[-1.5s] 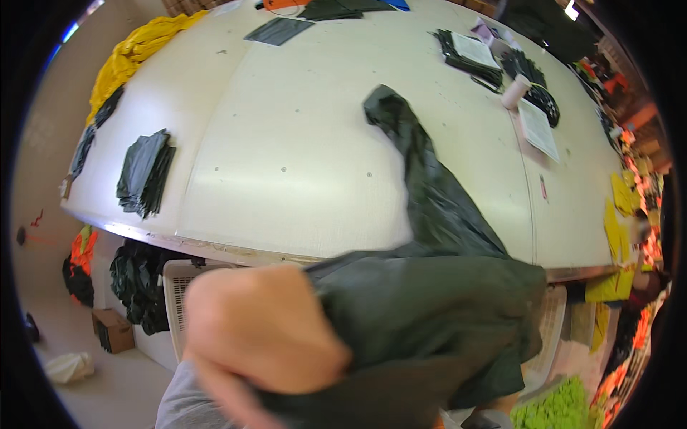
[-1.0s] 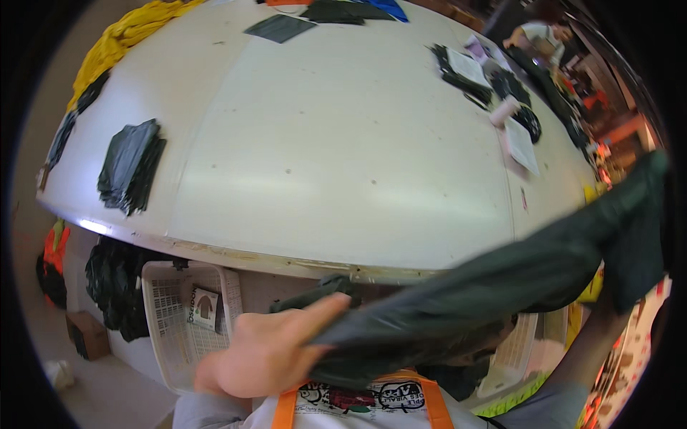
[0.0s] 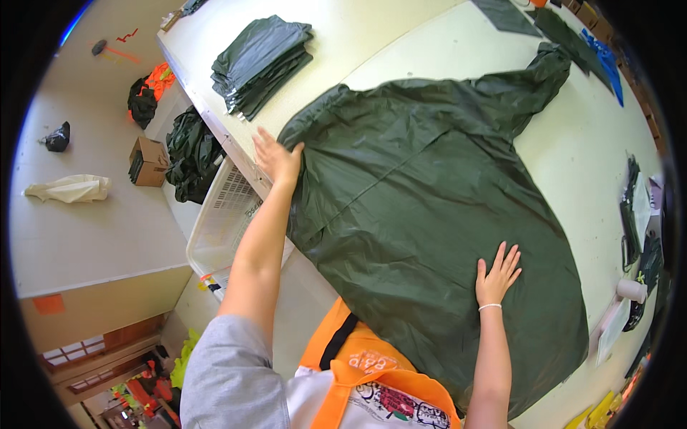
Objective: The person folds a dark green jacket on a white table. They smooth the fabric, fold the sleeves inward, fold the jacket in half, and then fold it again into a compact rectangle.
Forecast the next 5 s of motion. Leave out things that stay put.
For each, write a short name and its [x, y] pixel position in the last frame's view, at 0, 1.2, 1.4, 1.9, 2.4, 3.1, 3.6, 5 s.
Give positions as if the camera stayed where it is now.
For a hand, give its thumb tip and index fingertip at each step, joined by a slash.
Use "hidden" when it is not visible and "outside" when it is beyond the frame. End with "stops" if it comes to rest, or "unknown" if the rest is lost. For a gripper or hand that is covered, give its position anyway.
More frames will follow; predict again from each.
dark green jacket: [440, 220] [449, 203] [470, 232] [498, 281] [513, 307] [520, 306] [519, 297] [424, 227]
left hand: [310, 144]/[276, 123] [298, 139]/[293, 115] [363, 245]/[373, 212] [391, 301]/[401, 279] [404, 286]/[404, 255] [396, 292]/[400, 260] [469, 251]/[476, 218] [235, 188]/[243, 200]
right hand: [483, 260]/[506, 243] [481, 302]/[501, 288] [514, 373]/[529, 375] [501, 392]/[488, 389] [510, 380]/[499, 369] [558, 369]/[558, 367] [567, 336]/[582, 335] [464, 411]/[471, 391]

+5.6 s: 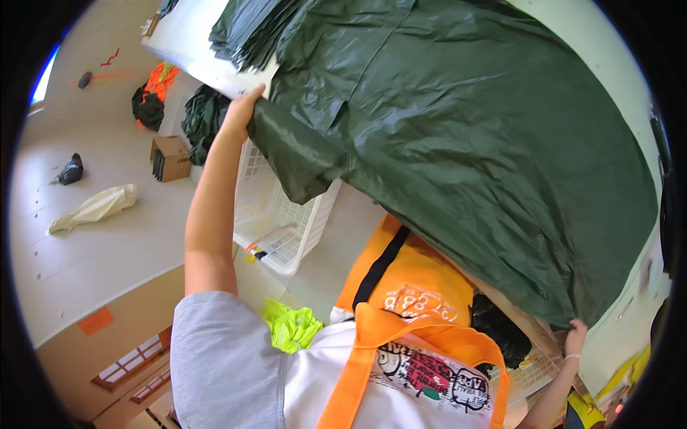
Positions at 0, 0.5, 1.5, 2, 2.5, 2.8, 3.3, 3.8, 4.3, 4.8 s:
dark green jacket: [462, 139] [530, 126] [523, 127] [514, 106] [492, 93] [490, 88] [481, 143] [481, 143] [546, 144] [505, 89]
small thread snips: [626, 309] hidden hidden [507, 118] [439, 84] [439, 84] [475, 101] [595, 342] stops
left hand: [262, 86]/[268, 99] [329, 31]/[316, 32] [425, 81]/[431, 66] [431, 77]/[434, 74] [432, 67]/[434, 65] [432, 69]/[433, 67] [380, 124]/[372, 121] [372, 202]/[363, 202] [435, 83]/[432, 77] [417, 35]/[423, 18]
right hand: [573, 333]/[571, 324] [602, 265]/[606, 255] [633, 298]/[637, 296] [506, 123]/[504, 120] [436, 84]/[439, 93] [435, 82]/[440, 93] [472, 103]/[483, 103] [592, 338]/[593, 343] [593, 235]/[600, 228] [600, 229]/[603, 232]

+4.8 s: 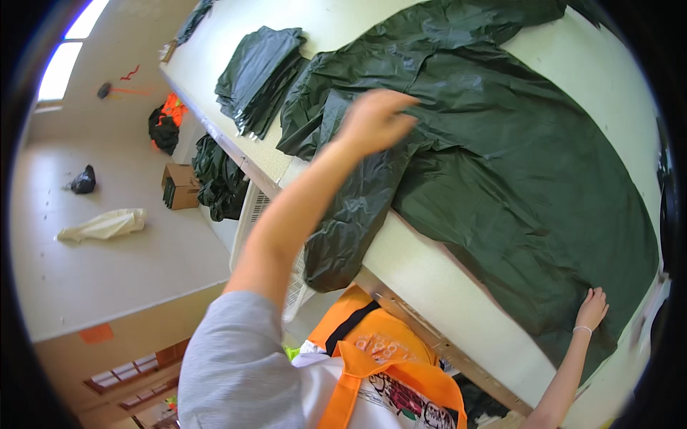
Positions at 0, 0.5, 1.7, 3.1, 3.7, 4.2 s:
dark green jacket: [488, 166] [446, 147] [464, 161] [495, 170] [518, 185] [524, 175]
left hand: [394, 122]/[400, 101] [288, 142]/[291, 129] [312, 117]/[293, 120] [429, 176]/[439, 134] [337, 121]/[329, 104] [322, 134]/[317, 128]
right hand: [590, 289]/[593, 291] [521, 227]/[530, 218] [310, 270]/[325, 277] [574, 289]/[574, 286] [586, 289]/[592, 278] [606, 255]/[616, 245]

